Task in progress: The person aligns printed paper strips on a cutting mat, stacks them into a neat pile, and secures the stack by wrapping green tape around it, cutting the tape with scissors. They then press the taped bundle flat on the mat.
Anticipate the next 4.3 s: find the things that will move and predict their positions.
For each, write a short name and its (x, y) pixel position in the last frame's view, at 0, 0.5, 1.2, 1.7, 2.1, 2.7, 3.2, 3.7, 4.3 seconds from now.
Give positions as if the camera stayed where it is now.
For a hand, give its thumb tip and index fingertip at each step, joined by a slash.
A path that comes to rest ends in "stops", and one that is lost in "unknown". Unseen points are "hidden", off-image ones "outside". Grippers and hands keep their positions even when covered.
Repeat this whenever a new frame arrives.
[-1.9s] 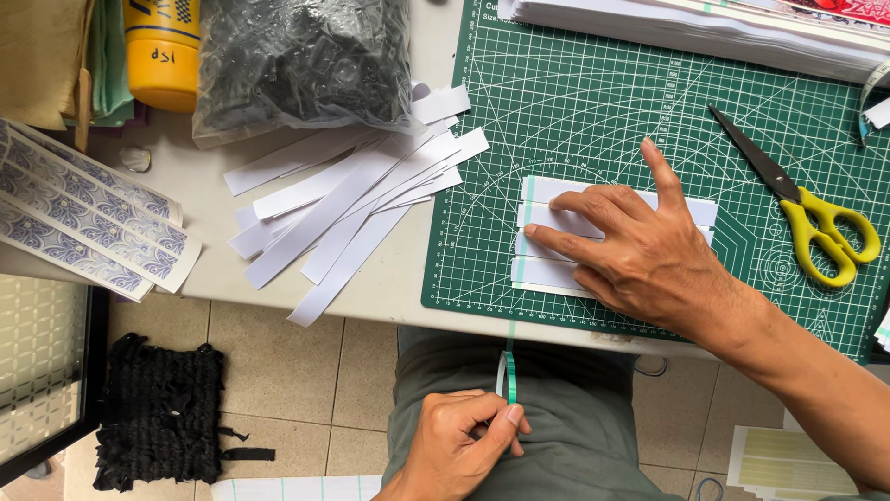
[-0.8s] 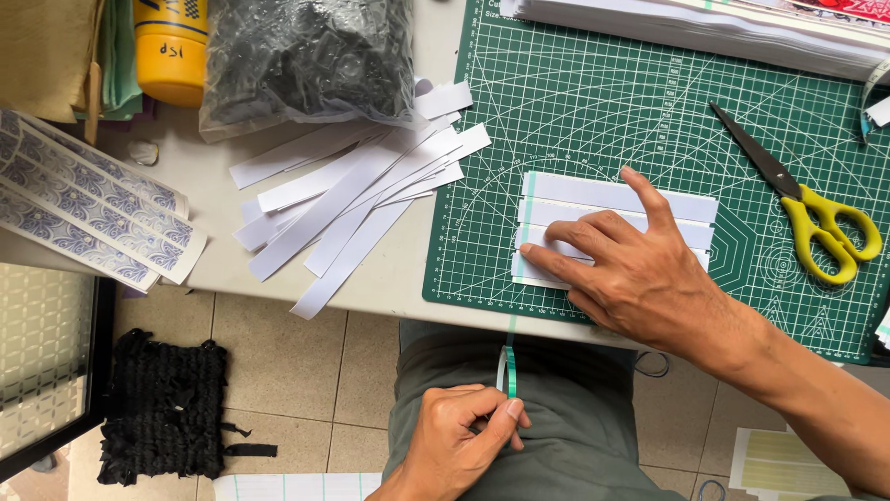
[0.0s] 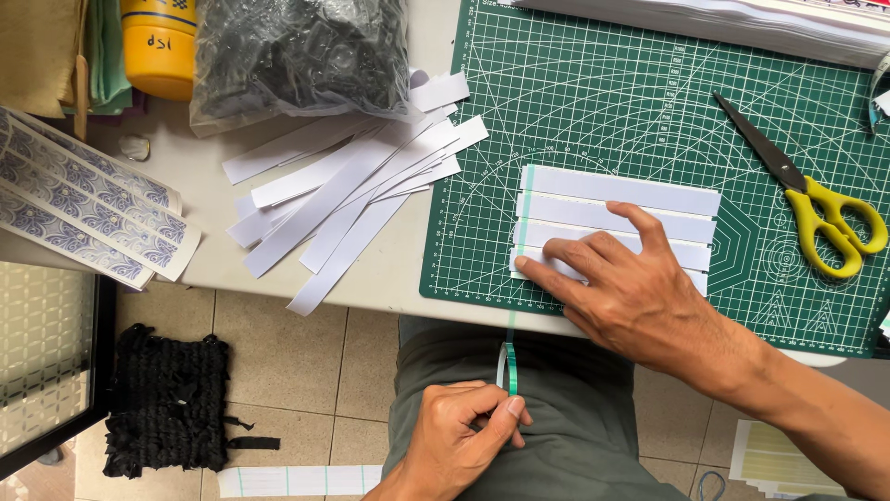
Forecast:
yellow-handled scissors: (800, 186) (800, 186) (804, 195) (850, 235) (681, 359) (650, 331) (643, 325) (852, 134) (837, 156)
green tape roll: (509, 379) (508, 380) (503, 374) (505, 370) (504, 369) (510, 373) (509, 375) (527, 416) (569, 453)
left hand: (518, 402)/(522, 417) (518, 402)/(522, 420) (515, 396)/(518, 413) (519, 389)/(524, 404) (520, 391)/(524, 405) (526, 397)/(530, 413) (527, 399)/(531, 414) (550, 467)/(539, 460) outside
right hand: (558, 298)/(522, 261) (563, 301)/(521, 274) (813, 244)/(835, 199) (801, 298)/(800, 259) (729, 418)/(680, 368) (678, 382)/(654, 338) (666, 377)/(650, 336) (811, 169)/(838, 145) (587, 367)/(554, 356)

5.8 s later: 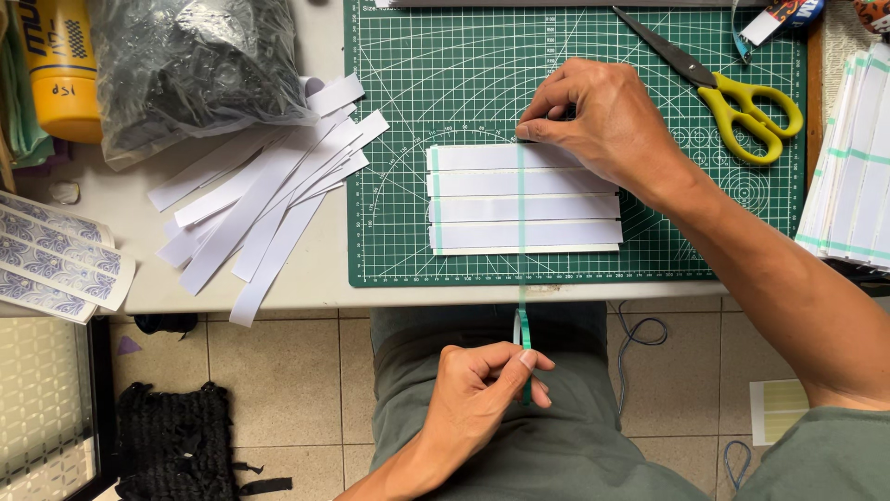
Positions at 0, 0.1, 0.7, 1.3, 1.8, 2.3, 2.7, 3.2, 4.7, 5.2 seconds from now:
right hand: (523, 129)/(526, 122) (522, 130)/(527, 123) (521, 133)/(528, 129) (523, 140)/(530, 106) (557, 164)/(530, 151) (561, 178)/(526, 175) (567, 193)/(525, 185) (561, 206)/(528, 195) (566, 254)/(525, 247) (621, 198)/(597, 187)

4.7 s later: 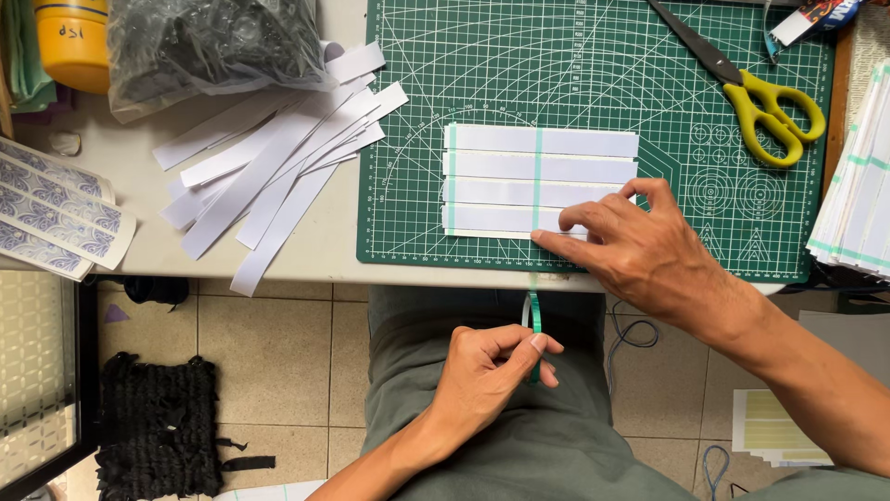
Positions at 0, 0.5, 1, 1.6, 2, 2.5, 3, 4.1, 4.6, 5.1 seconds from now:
yellow-handled scissors: (736, 82) (736, 82) (723, 94) (709, 292) (676, 284) (666, 278) (784, 100) (772, 102) stops
green tape roll: (533, 335) (531, 333) (531, 330) (536, 332) (535, 331) (534, 331) (545, 354) (554, 366) stops
left hand: (543, 335)/(559, 350) (542, 333)/(556, 346) (545, 335)/(559, 347) (547, 337)/(564, 348) (547, 335)/(563, 347) (546, 333)/(562, 345) (562, 374)/(575, 374) (581, 394)/(584, 356) (585, 396)/(595, 360) (590, 411)/(601, 379)
right hand: (575, 246)/(534, 236) (635, 192)/(611, 180) (756, 152)/(769, 116) (749, 334)/(728, 316) (714, 330)/(690, 309) (697, 315)/(678, 293) (791, 162)/(795, 111) (599, 373)/(594, 342) (625, 367)/(610, 344) (628, 367)/(610, 347)

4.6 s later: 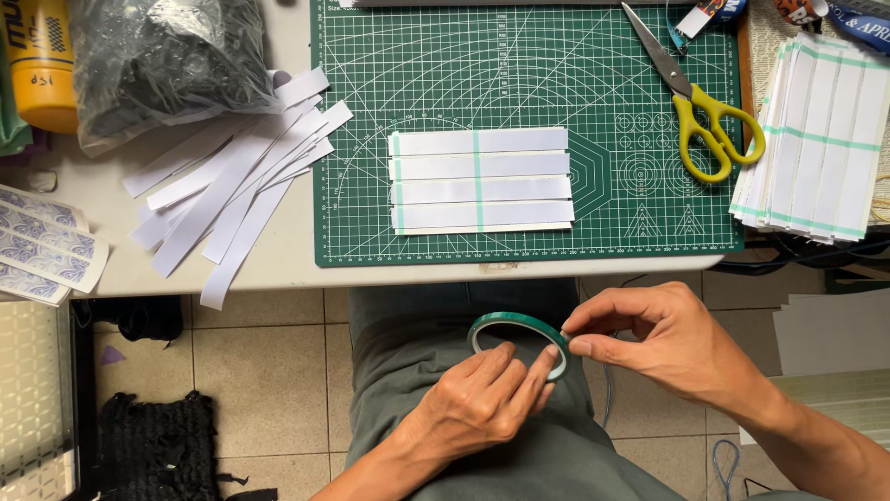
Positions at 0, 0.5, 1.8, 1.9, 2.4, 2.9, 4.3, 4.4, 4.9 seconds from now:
green tape roll: (519, 351) (521, 354) (565, 350) (566, 346) (569, 345) stops
left hand: (545, 379)/(550, 342) (551, 393)/(557, 360) (577, 354)/(595, 354) (577, 349)/(597, 351) (579, 342)/(599, 347) stops
right hand: (579, 346)/(566, 327) (586, 348)/(569, 331) (563, 131)/(565, 120) (561, 125)/(564, 114) (561, 125)/(568, 117) (559, 124)/(567, 118) (586, 164)/(562, 136) (584, 167)/(561, 137) (596, 182)/(566, 161)

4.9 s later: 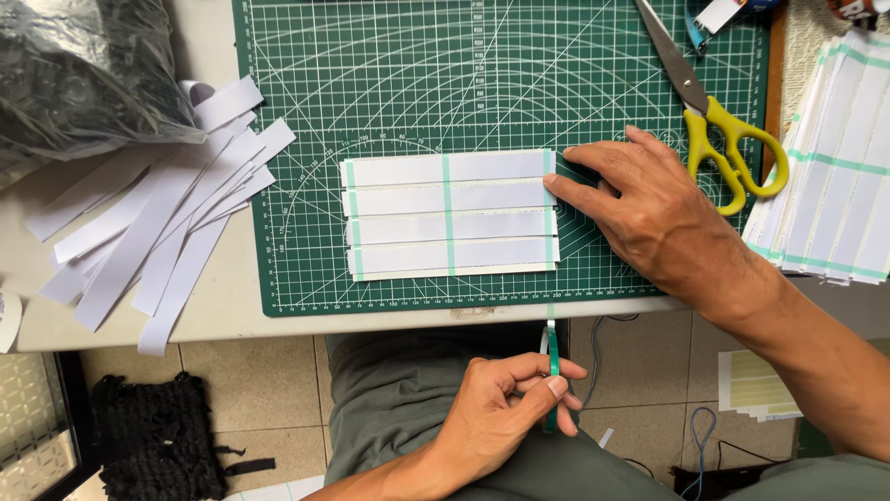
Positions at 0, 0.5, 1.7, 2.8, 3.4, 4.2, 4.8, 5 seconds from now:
yellow-handled scissors: (698, 109) (698, 109) (698, 109) (698, 109) (698, 109) (711, 127) (691, 125) (674, 133)
green tape roll: (551, 376) (552, 374) (551, 377) (549, 376) (548, 374) (543, 359) stops
left hand: (563, 379)/(583, 378) (564, 376)/(584, 376) (565, 379)/(585, 378) (565, 376)/(582, 372) (565, 376)/(582, 370) (559, 369)/(576, 358) stops
right hand: (586, 202)/(553, 178) (596, 222)/(553, 203) (598, 247)/(553, 230) (594, 252)/(556, 242) (590, 277)/(550, 267) (696, 158)/(699, 112) (698, 165)/(706, 91) (695, 179)/(701, 124)

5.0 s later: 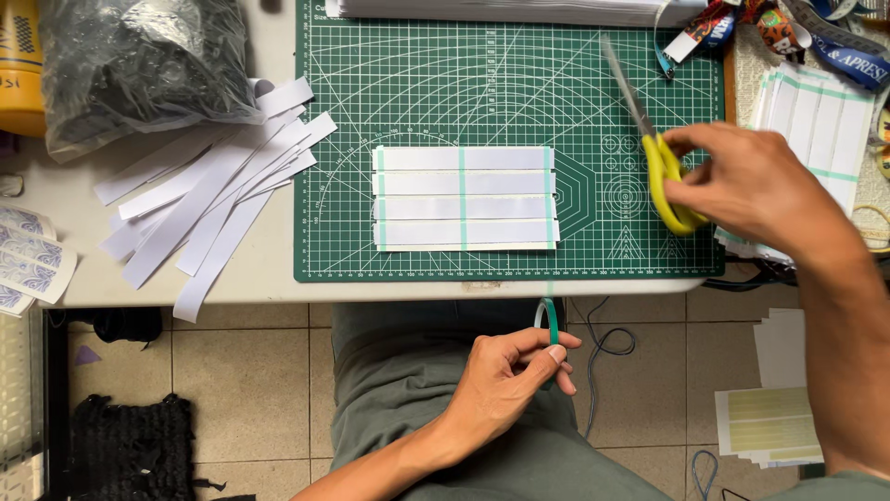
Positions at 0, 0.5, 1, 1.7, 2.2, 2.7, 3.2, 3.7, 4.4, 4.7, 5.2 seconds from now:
yellow-handled scissors: (651, 139) (719, 302) (677, 296) (673, 291) (683, 186) (638, 128) stops
green tape roll: (547, 340) (551, 342) (548, 342) (550, 341) (468, 334) (286, 185) stops
left hand: (561, 348)/(579, 343) (566, 350)/(584, 347) (563, 350)/(582, 345) (565, 350)/(583, 345) (494, 392)/(496, 361) (309, 242)/(287, 203) (539, 316)/(523, 257) (543, 299)/(534, 256) (551, 306)/(542, 262) (551, 312)/(544, 266) (551, 313)/(545, 269)
right hand: (673, 189)/(676, 145) (760, 347)/(698, 305) (712, 333)/(657, 308) (705, 318)/(667, 299) (708, 236)/(693, 187) (605, 235)/(599, 212) (560, 281)/(560, 257) (567, 253)/(554, 230) (564, 277)/(566, 257) stops

